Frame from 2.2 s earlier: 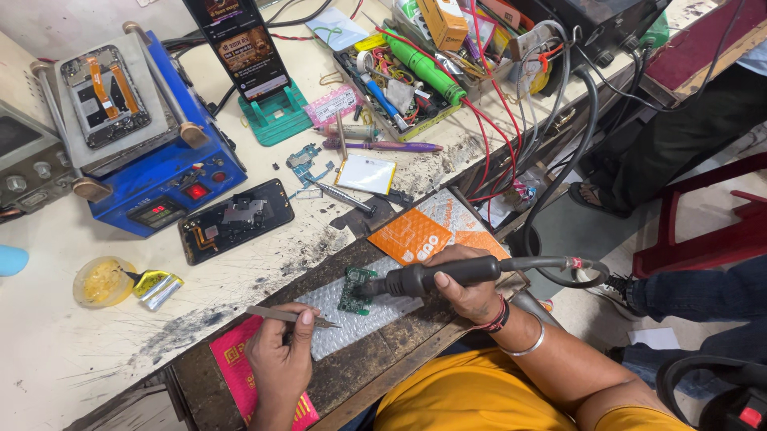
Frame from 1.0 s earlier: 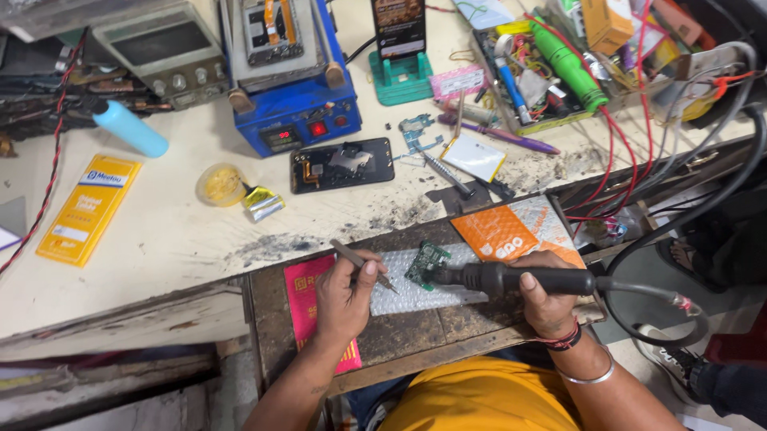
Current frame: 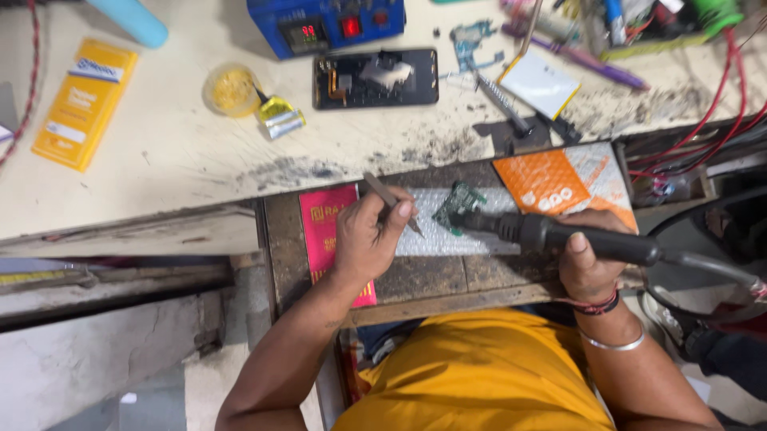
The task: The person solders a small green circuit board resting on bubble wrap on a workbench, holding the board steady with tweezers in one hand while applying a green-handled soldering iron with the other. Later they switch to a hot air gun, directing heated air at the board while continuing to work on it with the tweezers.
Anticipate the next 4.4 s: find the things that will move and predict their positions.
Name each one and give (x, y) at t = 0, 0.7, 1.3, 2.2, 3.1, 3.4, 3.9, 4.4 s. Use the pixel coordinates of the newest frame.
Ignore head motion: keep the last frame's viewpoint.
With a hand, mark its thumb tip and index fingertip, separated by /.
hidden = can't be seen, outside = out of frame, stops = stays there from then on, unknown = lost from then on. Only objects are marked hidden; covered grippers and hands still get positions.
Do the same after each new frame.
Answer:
black hot air gun: (556, 236) (552, 216) (566, 224) (565, 225) (562, 223) (546, 223) (527, 219) (540, 219)
left hand: (409, 203)/(405, 202) (413, 194)/(412, 193) (417, 203)/(411, 203) (419, 207)/(412, 205) (413, 203)/(408, 200) (401, 201)/(399, 201) (393, 197)/(391, 197) (403, 196)/(400, 195)
right hand: (575, 235)/(569, 224) (570, 216)/(566, 205) (589, 226)/(584, 214) (588, 229)/(581, 218) (580, 225)/(576, 212) (560, 222)/(552, 213) (543, 216)/(538, 206) (555, 215)/(551, 206)

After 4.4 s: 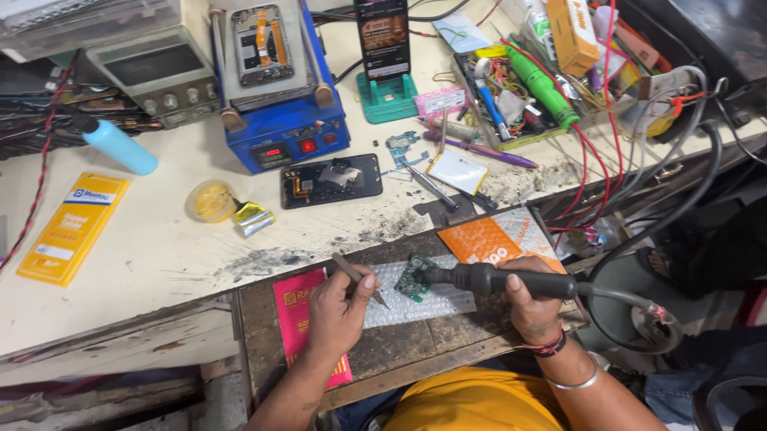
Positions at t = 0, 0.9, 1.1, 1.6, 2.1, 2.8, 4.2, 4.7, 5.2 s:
black hot air gun: (499, 281) (500, 279) (504, 278) (507, 277) (506, 278) (507, 278) (507, 280) (522, 281) (522, 281)
left hand: (372, 276)/(369, 276) (377, 276)/(374, 276) (376, 276)/(374, 276) (378, 275)/(375, 275) (378, 275)/(375, 275) (380, 276)/(376, 277) (379, 278)/(375, 278) (386, 283)/(380, 283) (387, 282)/(380, 283)
right hand: (510, 276)/(505, 268) (514, 276)/(509, 268) (515, 275)/(509, 268) (516, 273)/(511, 265) (516, 274)/(511, 267) (518, 275)/(513, 266) (523, 277)/(517, 269) (539, 281)/(535, 272) (540, 280)/(534, 271)

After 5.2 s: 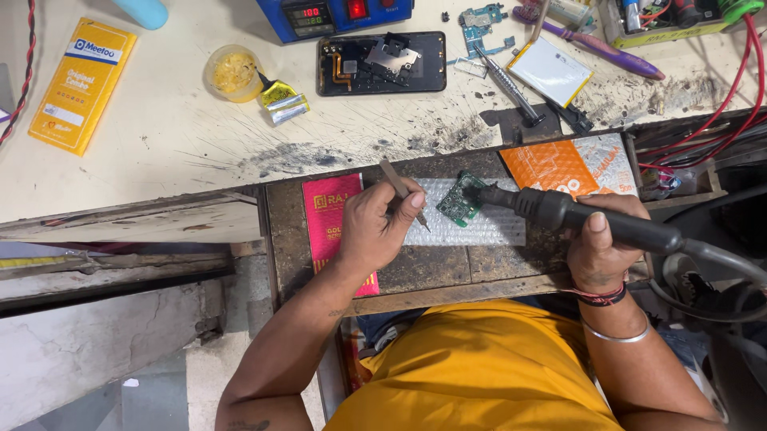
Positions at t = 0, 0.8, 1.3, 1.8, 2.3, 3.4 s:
black hot air gun: (573, 215) (572, 214) (572, 216) (554, 213) (538, 213) (529, 209)
metal tweezers: (405, 195) (406, 195) (403, 194) (394, 195) (387, 194) (380, 193)
left hand: (424, 195)/(415, 194) (424, 196)/(416, 194) (421, 195)/(414, 193) (410, 192)/(405, 191) (403, 192)/(398, 192) (395, 191)/(393, 193)
right hand: (597, 218)/(589, 206) (595, 216)/(587, 204) (592, 215)/(585, 203) (571, 213)/(566, 202) (556, 211)/(551, 202) (541, 207)/(537, 199)

